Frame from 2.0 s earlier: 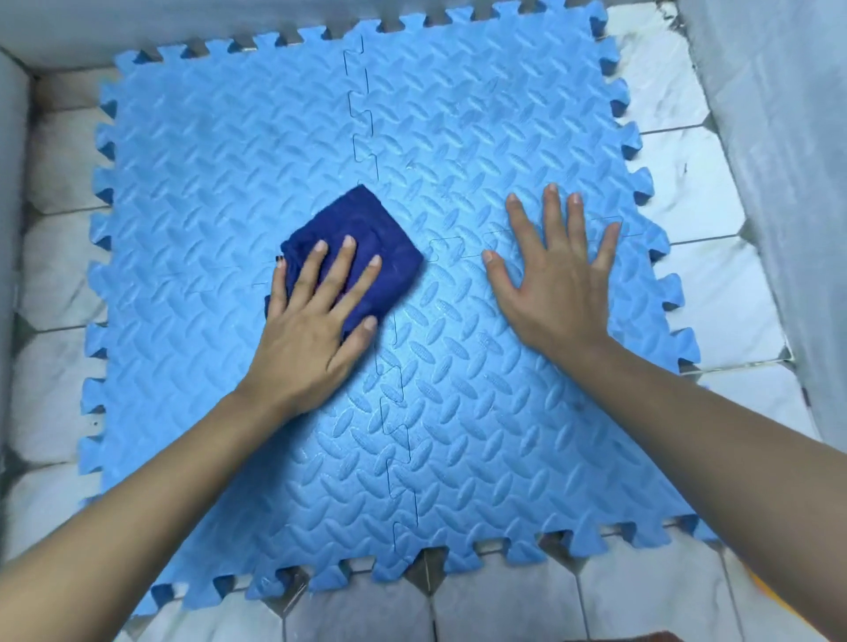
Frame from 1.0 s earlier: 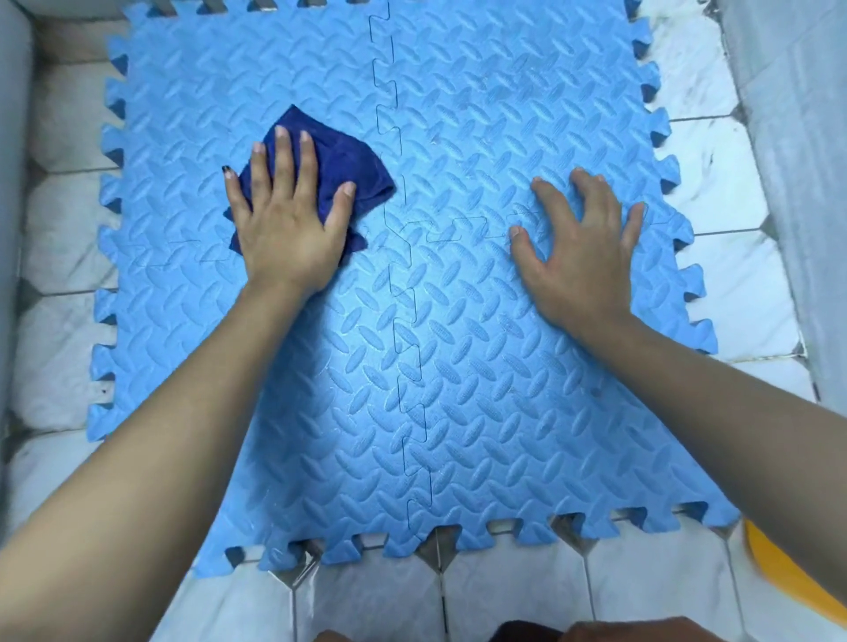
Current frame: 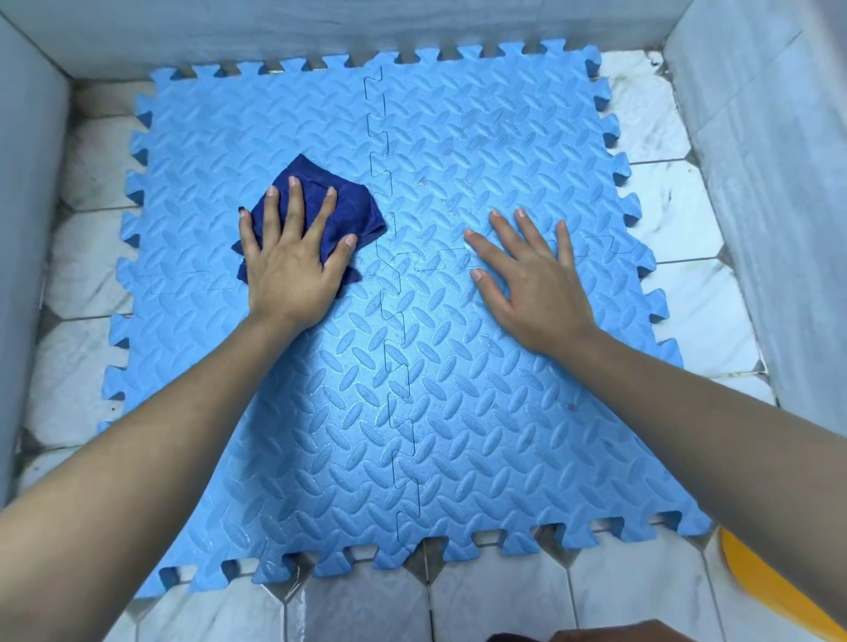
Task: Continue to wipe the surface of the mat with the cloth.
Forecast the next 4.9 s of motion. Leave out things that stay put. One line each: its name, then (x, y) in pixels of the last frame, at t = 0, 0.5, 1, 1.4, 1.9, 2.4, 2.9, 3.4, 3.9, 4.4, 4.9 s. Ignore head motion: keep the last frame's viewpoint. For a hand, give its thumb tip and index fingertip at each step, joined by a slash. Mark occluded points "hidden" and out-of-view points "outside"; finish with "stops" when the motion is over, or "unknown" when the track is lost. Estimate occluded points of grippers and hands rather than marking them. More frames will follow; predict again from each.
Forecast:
dark blue cloth: (314, 225) (320, 252) (268, 240) (447, 311) (530, 352) (554, 243) (493, 287) (495, 286) (707, 575) outside outside
left hand: (348, 235)/(330, 190) (358, 277)/(345, 226) (315, 255)/(292, 212) (470, 340)/(487, 291) (541, 407)/(577, 362) (582, 293)/(599, 246) (526, 327)/(529, 273) (507, 319)/(524, 271) (689, 589)/(785, 578) outside/(828, 617) (763, 385)/(803, 210)
right hand: (479, 269)/(473, 229) (481, 261)/(501, 208) (538, 260)/(524, 218) (604, 247)/(605, 216) (670, 270)/(665, 237) (663, 273)/(651, 224) (651, 424)/(679, 377) (766, 391)/(818, 336) outside outside outside

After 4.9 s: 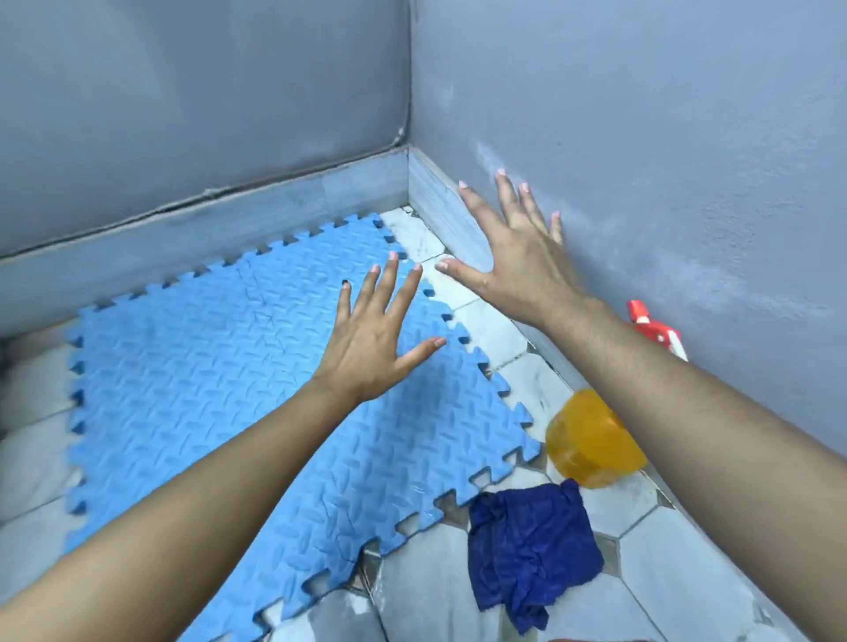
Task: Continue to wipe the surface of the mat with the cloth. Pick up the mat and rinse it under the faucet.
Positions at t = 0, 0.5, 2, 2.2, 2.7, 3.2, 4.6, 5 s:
blue interlocking foam mat: (288, 384) (288, 384) (288, 384) (288, 384) (278, 357) (197, 196) (212, 190) (235, 197)
left hand: (441, 338)/(415, 266) (121, 72)/outside (154, 393)/(69, 412) (150, 393)/(63, 416) (93, 388)/(14, 396) outside (6, 186)/outside (40, 193)/outside
right hand: (439, 261)/(464, 185) outside (199, 70)/outside (352, 309)/(382, 252) (391, 235)/(419, 258) (343, 59)/(371, 90) (180, 101)/(200, 44) (175, 49)/outside

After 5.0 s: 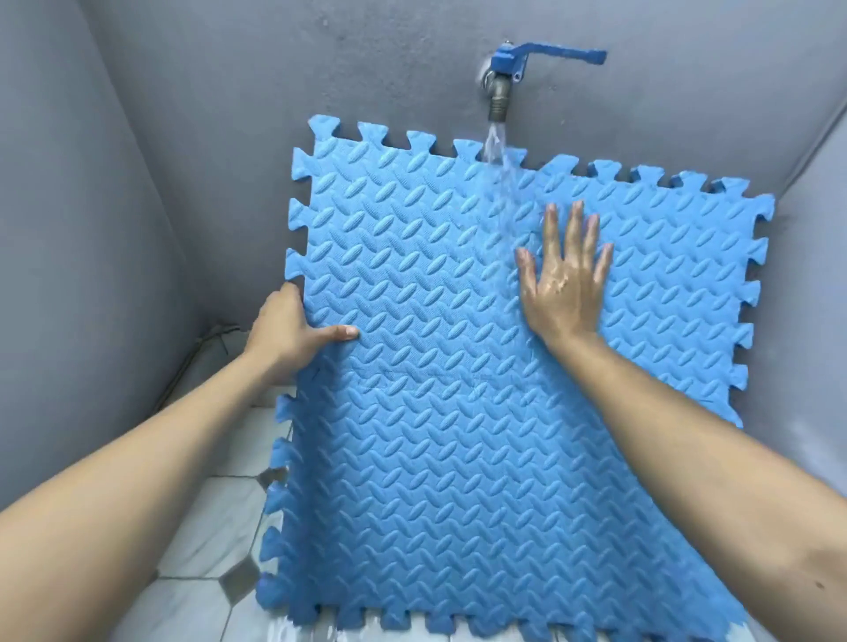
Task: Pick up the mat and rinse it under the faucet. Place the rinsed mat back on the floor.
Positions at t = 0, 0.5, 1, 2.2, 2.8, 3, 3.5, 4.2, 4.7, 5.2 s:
blue interlocking foam mat: (510, 387) (509, 390) (469, 393) (440, 413) (440, 418) (434, 413) (430, 416) (439, 425) (427, 443) (437, 417)
left hand: (362, 332)/(317, 293) (359, 331)/(303, 300) (312, 333)/(239, 309) (277, 349)/(210, 324) (275, 355)/(213, 326) (280, 354)/(220, 327) (289, 352)/(227, 340) (245, 340)/(180, 337) (217, 458)/(162, 498) (112, 433)/outside
right hand: (520, 249)/(551, 204) (431, 337)/(443, 281) (600, 453)/(616, 396) (527, 212)/(573, 137) (602, 185)/(649, 51) (598, 179)/(630, 41) (595, 164)/(621, 35) (621, 490)/(659, 510) (621, 488)/(660, 511) (757, 479)/(838, 520)

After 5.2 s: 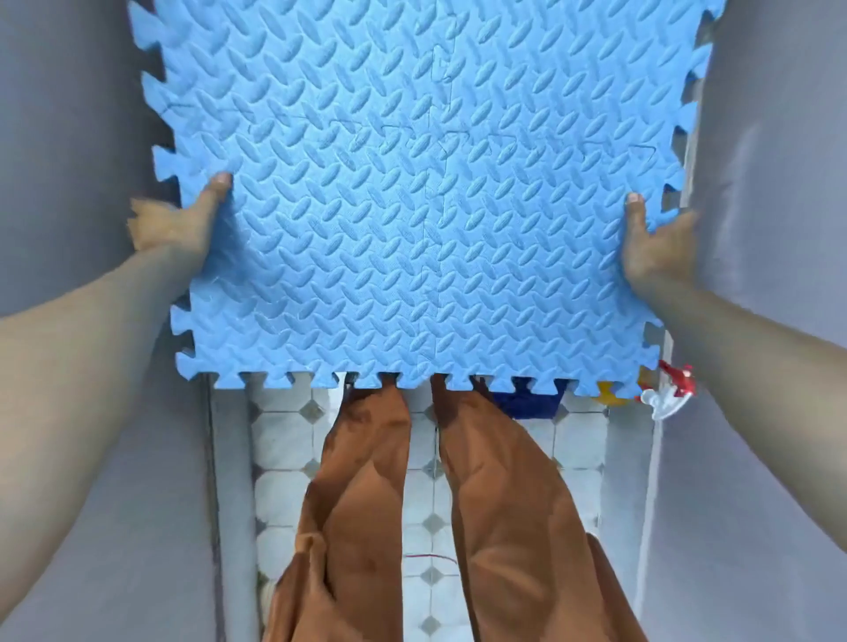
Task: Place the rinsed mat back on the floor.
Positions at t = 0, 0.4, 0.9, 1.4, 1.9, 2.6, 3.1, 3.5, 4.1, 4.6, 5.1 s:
blue interlocking foam mat: (437, 135) (441, 221) (447, 250) (462, 260) (443, 414) (419, 558) outside outside outside outside outside
left hand: (224, 166)/(175, 214) (212, 184)/(146, 182) (200, 284)/(169, 317) (235, 320)/(165, 311) (213, 476)/(145, 456) outside/(429, 594) outside outside outside outside outside
right hand: (639, 196)/(678, 217) (647, 217)/(674, 219) (677, 276)/(683, 254) (683, 272)/(702, 256) (695, 354)/(741, 339) (637, 470)/(655, 406) outside outside outside outside outside

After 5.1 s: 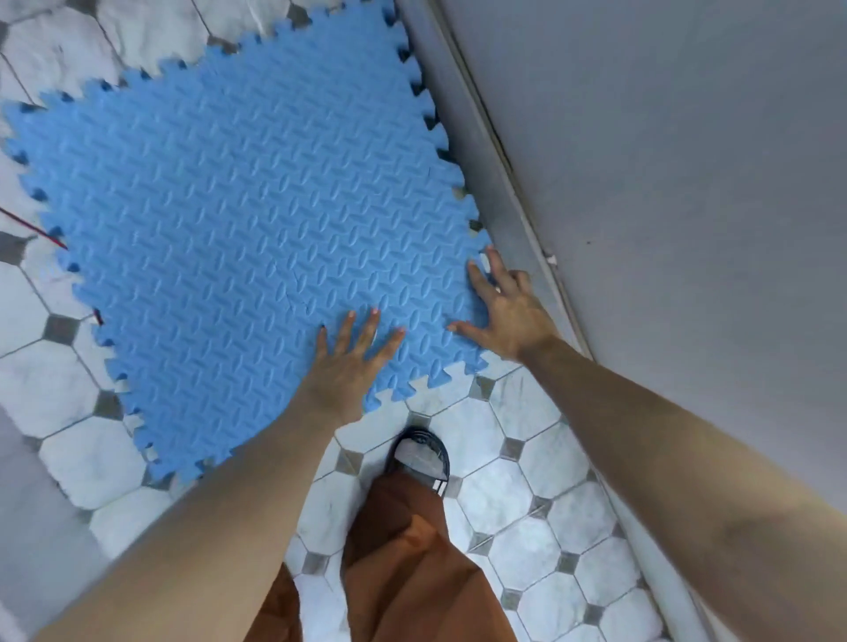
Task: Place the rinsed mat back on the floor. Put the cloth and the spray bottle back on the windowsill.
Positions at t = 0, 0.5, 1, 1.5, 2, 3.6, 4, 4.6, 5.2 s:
blue interlocking foam mat: (251, 232) (297, 225) (297, 225) (297, 225) (297, 225) hidden hidden hidden hidden
left hand: (362, 394)/(398, 322) (427, 329)/(436, 260) (433, 354)/(446, 263) (623, 528)/(702, 404) outside outside unknown
right hand: (451, 322)/(474, 262) (470, 305)/(484, 257) (482, 321)/(520, 279) (614, 532)/(674, 505) outside outside unknown

